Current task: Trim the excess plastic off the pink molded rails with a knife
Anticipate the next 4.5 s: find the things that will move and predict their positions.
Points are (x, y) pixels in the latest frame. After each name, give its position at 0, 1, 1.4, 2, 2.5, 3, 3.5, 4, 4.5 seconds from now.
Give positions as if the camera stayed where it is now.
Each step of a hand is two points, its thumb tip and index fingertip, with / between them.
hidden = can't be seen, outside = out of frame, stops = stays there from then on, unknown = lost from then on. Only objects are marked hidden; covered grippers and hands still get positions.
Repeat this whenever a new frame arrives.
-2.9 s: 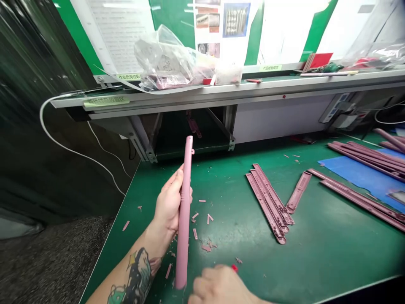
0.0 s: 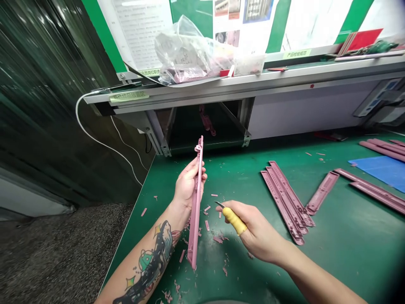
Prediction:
pink molded plastic rail: (197, 203) (215, 219) (215, 221) (165, 172) (141, 181) (185, 191) (179, 189) (169, 202) (183, 232)
red-handled trimming knife: (230, 213) (236, 192) (235, 196) (218, 234) (224, 226) (238, 233) (245, 229) (243, 227) (249, 224)
left hand: (201, 163)/(202, 155) (217, 204)/(217, 193) (215, 206)/(214, 196) (173, 195)/(179, 167) (174, 221)/(185, 181) unknown
right hand: (229, 213)/(219, 212) (224, 187)/(232, 206) (225, 189)/(228, 202) (213, 236)/(207, 233) (219, 222)/(214, 221) (214, 231)/(214, 232) (230, 237)/(229, 224) (229, 231)/(241, 233) (235, 231)/(237, 220)

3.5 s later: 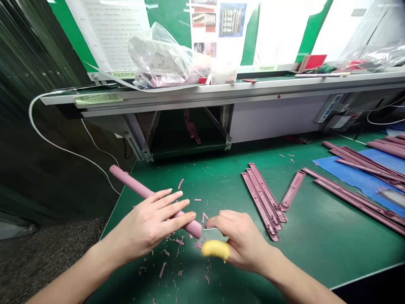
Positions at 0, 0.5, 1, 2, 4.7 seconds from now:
pink molded plastic rail: (154, 199) (140, 215) (155, 248) (157, 195) hidden
red-handled trimming knife: (221, 236) (219, 234) (225, 229) (216, 230) (232, 244)
left hand: (174, 224)/(196, 216) (174, 236)/(196, 221) (193, 247)/(204, 225) (176, 226)/(196, 223) unknown
right hand: (206, 246)/(207, 232) (205, 240)/(219, 240) (210, 240)/(215, 227) (201, 238)/(214, 233) (211, 291)/(217, 246)

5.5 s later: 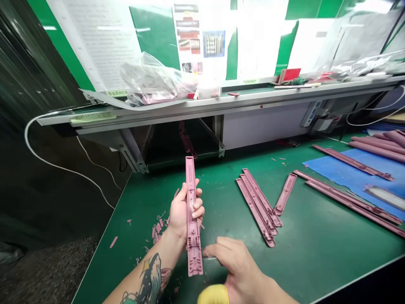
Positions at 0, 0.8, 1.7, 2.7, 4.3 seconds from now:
pink molded plastic rail: (192, 215) (188, 202) (236, 210) (251, 200) (288, 202)
red-handled trimming knife: (218, 258) (218, 262) (270, 236) (281, 249) (253, 250)
left hand: (188, 183)/(199, 179) (192, 182)/(194, 179) (238, 191)/(237, 190) (256, 231)/(252, 230) outside/(148, 271)
right hand: outside/(205, 261) (212, 276)/(202, 262) (265, 234)/(258, 221) (262, 230)/(254, 224) (259, 259)/(250, 236)

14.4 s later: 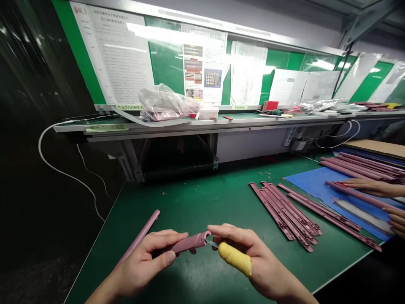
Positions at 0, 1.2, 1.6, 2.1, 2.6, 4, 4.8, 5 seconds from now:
red-handled trimming knife: (218, 243) (227, 221) (217, 208) (209, 201) (197, 253) (228, 195) (216, 201) (215, 201)
pink molded plastic rail: (171, 250) (178, 229) (193, 233) (192, 242) (187, 238) (199, 233) (194, 238) (194, 240)
left hand: (175, 253)/(190, 237) (180, 219)/(176, 206) (194, 212)/(195, 212) (196, 211)/(198, 210) (190, 195)/(193, 191) (203, 206)/(206, 207) (203, 213)/(202, 207) (201, 216)/(203, 207)
right hand: (221, 247)/(208, 229) (219, 217)/(212, 208) (208, 209)/(209, 204) (198, 209)/(212, 209) (184, 269)/(199, 262) (223, 197)/(219, 188) (205, 209)/(209, 204) (203, 209)/(215, 208)

